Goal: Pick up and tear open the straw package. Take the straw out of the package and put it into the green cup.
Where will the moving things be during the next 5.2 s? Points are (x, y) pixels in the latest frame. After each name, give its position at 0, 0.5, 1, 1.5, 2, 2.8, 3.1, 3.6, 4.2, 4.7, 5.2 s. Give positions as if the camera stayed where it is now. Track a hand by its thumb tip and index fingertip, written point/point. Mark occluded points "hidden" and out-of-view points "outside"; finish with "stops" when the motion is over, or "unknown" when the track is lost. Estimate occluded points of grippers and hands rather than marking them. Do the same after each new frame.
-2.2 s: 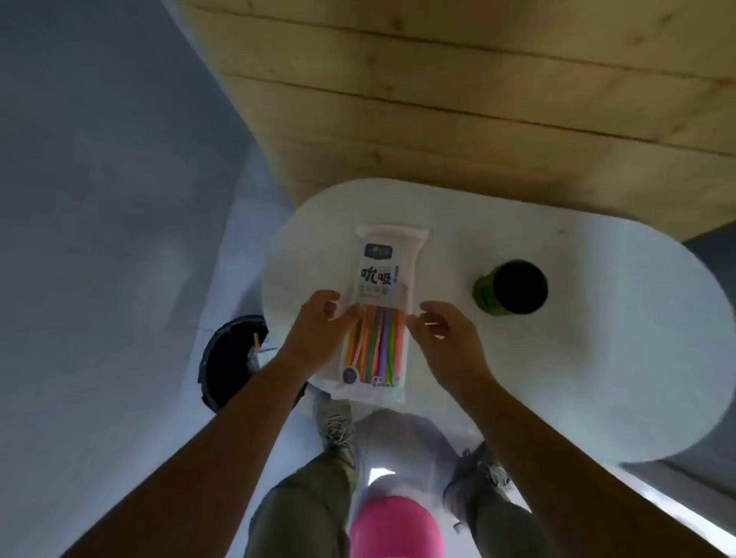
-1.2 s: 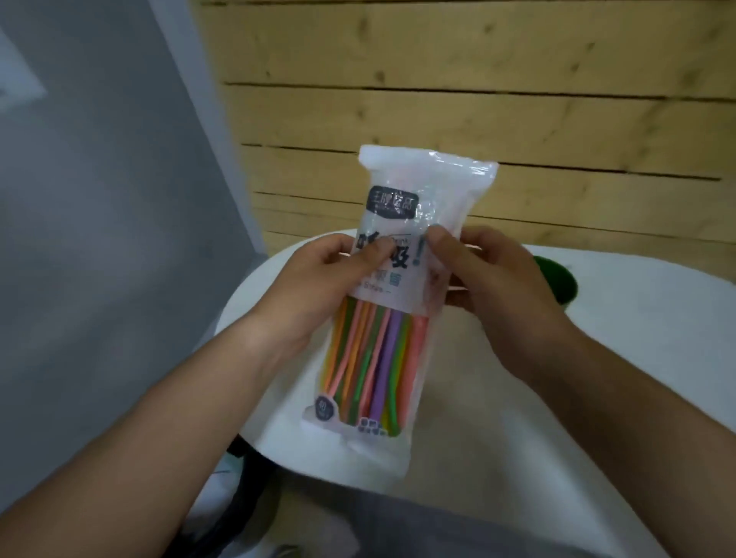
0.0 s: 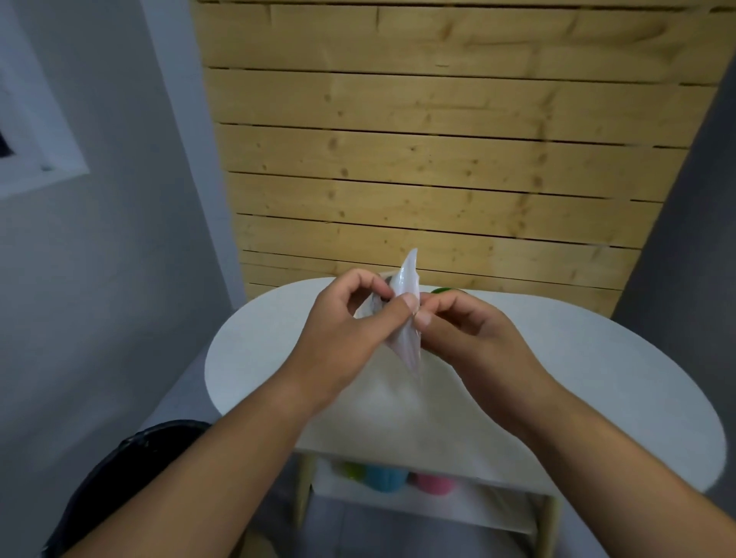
white plastic straw package: (399, 308) (394, 310) (398, 307) (406, 307) (373, 307) (380, 278) (363, 294) (326, 290) (317, 295) (320, 296) (313, 295)
bunch of green, pink and orange straws: hidden hidden hidden hidden hidden hidden hidden (352, 296) (375, 290) (386, 294) (425, 287)
left hand: (412, 299)/(394, 303) (411, 304)/(411, 306) (387, 297)/(397, 305) (393, 293)/(384, 298) (339, 291)/(388, 295) (408, 296)/(414, 269) (405, 305)/(406, 293) (370, 296)/(375, 287) (363, 292)/(367, 281) (367, 298)/(372, 285) (360, 293)/(363, 279)
right hand: (414, 315)/(411, 321) (409, 306)/(397, 322) (429, 306)/(420, 318) (436, 298)/(438, 306) (437, 302)/(430, 308) (461, 312)/(416, 311) (468, 317)/(447, 317) (451, 313)/(451, 315) (474, 301)/(472, 302) (467, 305)/(467, 302) (481, 285)/(469, 294)

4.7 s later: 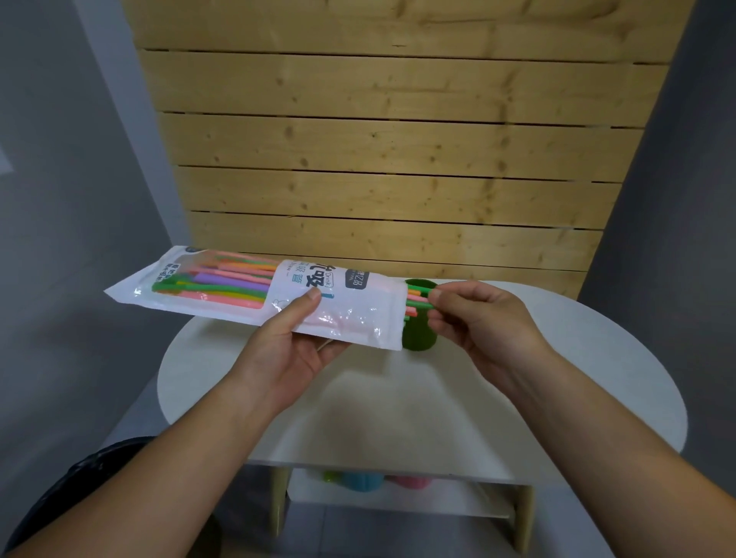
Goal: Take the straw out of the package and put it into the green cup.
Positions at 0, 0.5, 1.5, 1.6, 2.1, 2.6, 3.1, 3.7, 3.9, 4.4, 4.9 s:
white plastic straw package: (271, 297) (263, 296) (272, 305) (268, 304) (245, 312) (254, 317) (266, 319) (270, 318) (270, 319) (283, 318) (286, 315)
bunch of green, pink and orange straws: (345, 290) (385, 280) (433, 288) (438, 287) (472, 277) (524, 279) (537, 276) (545, 270) (529, 266) (471, 264) (464, 268)
left hand: (324, 295)/(330, 281) (316, 290)/(321, 275) (323, 297)/(326, 285) (319, 297)/(322, 286) (293, 300)/(294, 293) (306, 307)/(305, 298) (316, 311)/(315, 302) (319, 311)/(318, 303) (320, 313)/(319, 303) (331, 310)/(332, 302) (335, 309)/(334, 299)
right hand: (431, 296)/(431, 293) (442, 276)/(431, 285) (442, 273)/(430, 280) (446, 271)/(432, 278) (486, 258)/(470, 269) (543, 260)/(534, 269) (550, 255)/(536, 266) (557, 249)/(543, 259) (533, 241)/(521, 257) (468, 242)/(467, 262) (446, 265)/(458, 275)

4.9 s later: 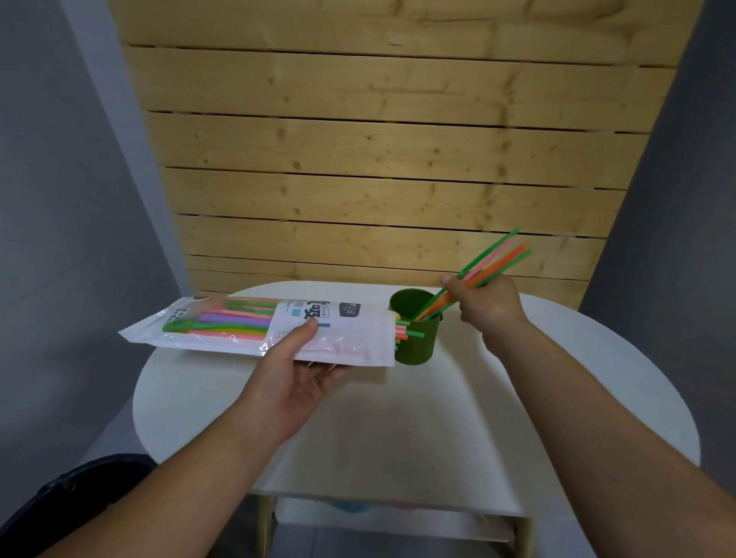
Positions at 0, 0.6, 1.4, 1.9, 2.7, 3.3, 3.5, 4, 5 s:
white plastic straw package: (271, 329) (271, 326) (253, 320) (261, 326) (236, 325) (253, 329) (258, 330) (262, 330) (290, 305)
bunch of pink, red and green straws: hidden hidden (362, 306) (384, 306) (476, 286) (525, 284) (527, 285) (496, 285) (485, 282)
left hand: (323, 323)/(323, 311) (324, 321)/(324, 309) (306, 309)/(305, 299) (314, 316)/(311, 308) (290, 312)/(290, 304) (306, 319)/(303, 312) (311, 320)/(308, 313) (314, 321)/(313, 313) (339, 313)/(344, 301)
right hand: (444, 275)/(456, 286) (435, 298)/(431, 319) (436, 296)/(421, 313) (426, 290)/(417, 298) (541, 273)/(532, 279) (586, 261)/(570, 274) (584, 255)/(566, 271) (512, 251)/(508, 270) (427, 306)/(408, 325)

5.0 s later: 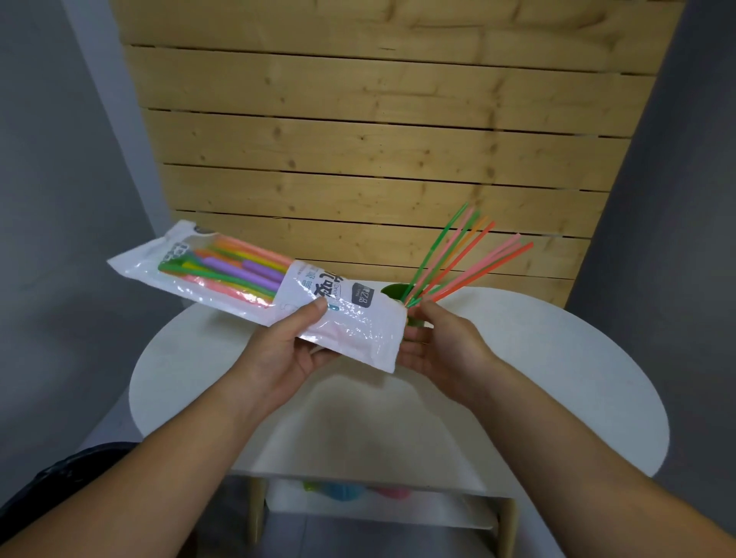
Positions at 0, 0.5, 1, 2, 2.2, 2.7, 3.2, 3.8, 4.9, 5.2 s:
white plastic straw package: (282, 296) (269, 300) (261, 303) (252, 307) (255, 309) (255, 310) (236, 315) (234, 316) (249, 320) (258, 317)
bunch of yellow, green and pink straws: hidden (313, 286) (318, 293) (369, 291) (376, 294) (390, 294) (447, 284) (514, 271) (461, 267) (456, 268)
left hand: (329, 304)/(334, 293) (317, 306)/(324, 293) (312, 303)/(317, 291) (303, 301)/(307, 292) (306, 302)/(309, 293) (307, 304)/(307, 296) (286, 305)/(285, 297) (285, 308)/(283, 299) (300, 312)/(300, 302) (309, 312)/(309, 298)
right hand: (413, 298)/(395, 316) (405, 309)/(401, 309) (405, 309)/(405, 307) (421, 287)/(416, 294) (425, 281)/(419, 285) (433, 278)/(425, 286) (487, 264)/(475, 270) (554, 249)/(540, 257) (443, 277)/(466, 289) (398, 292)/(394, 308)

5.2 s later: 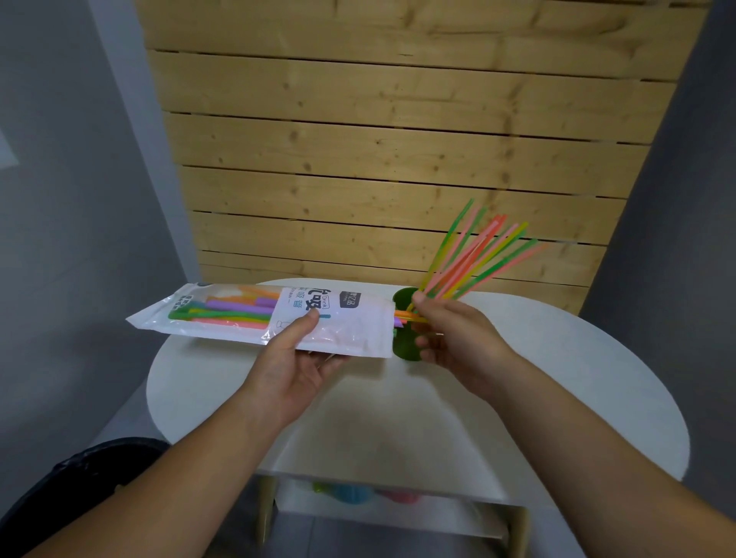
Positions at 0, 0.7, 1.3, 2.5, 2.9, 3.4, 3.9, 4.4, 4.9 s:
white plastic straw package: (275, 318) (277, 318) (262, 318) (229, 330) (237, 329) (254, 327) (257, 329) (260, 326) (272, 325)
bunch of purple, orange and yellow straws: (322, 312) (321, 315) (351, 315) (425, 309) (494, 297) (493, 290) (465, 291) stops
left hand: (324, 314)/(324, 300) (326, 314)/(327, 302) (310, 313)/(312, 300) (281, 318)/(281, 308) (288, 317)/(287, 307) (303, 319)/(299, 309) (305, 322)/(301, 310) (309, 320)/(306, 308) (319, 325)/(320, 309)
right hand: (414, 296)/(409, 312) (400, 313)/(398, 319) (432, 305)/(428, 312) (477, 286)/(459, 297) (533, 273)/(516, 284) (514, 259)/(502, 278) (457, 271)/(459, 280) (429, 309)/(431, 332) (394, 324)/(396, 316)

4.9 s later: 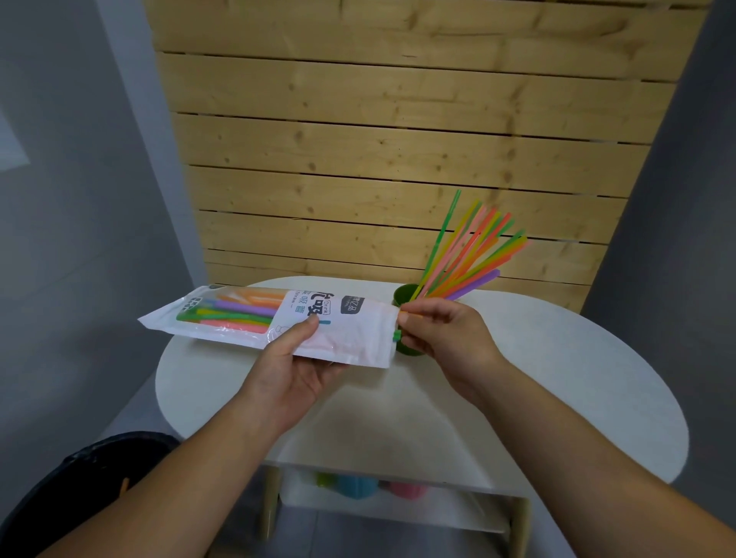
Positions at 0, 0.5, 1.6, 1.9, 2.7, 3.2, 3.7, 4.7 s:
white plastic straw package: (279, 320) (280, 321) (265, 319) (265, 319) (246, 325) (258, 326) (260, 325) (268, 317)
bunch of orange and pink straws: (316, 303) (321, 304) (375, 305) (379, 304) (479, 290) (516, 277) (472, 288) (478, 300)
left hand: (325, 320)/(326, 304) (326, 321)/(326, 305) (312, 314)/(314, 300) (314, 313)/(315, 302) (297, 316)/(293, 305) (308, 318)/(302, 308) (310, 318)/(306, 307) (317, 315)/(317, 300)
right hand: (398, 319)/(400, 311) (401, 313)/(407, 304) (424, 305)/(423, 306) (410, 300)/(401, 320) (512, 278)/(499, 280) (537, 255)/(520, 264) (457, 270)/(461, 276) (436, 303)/(446, 324)

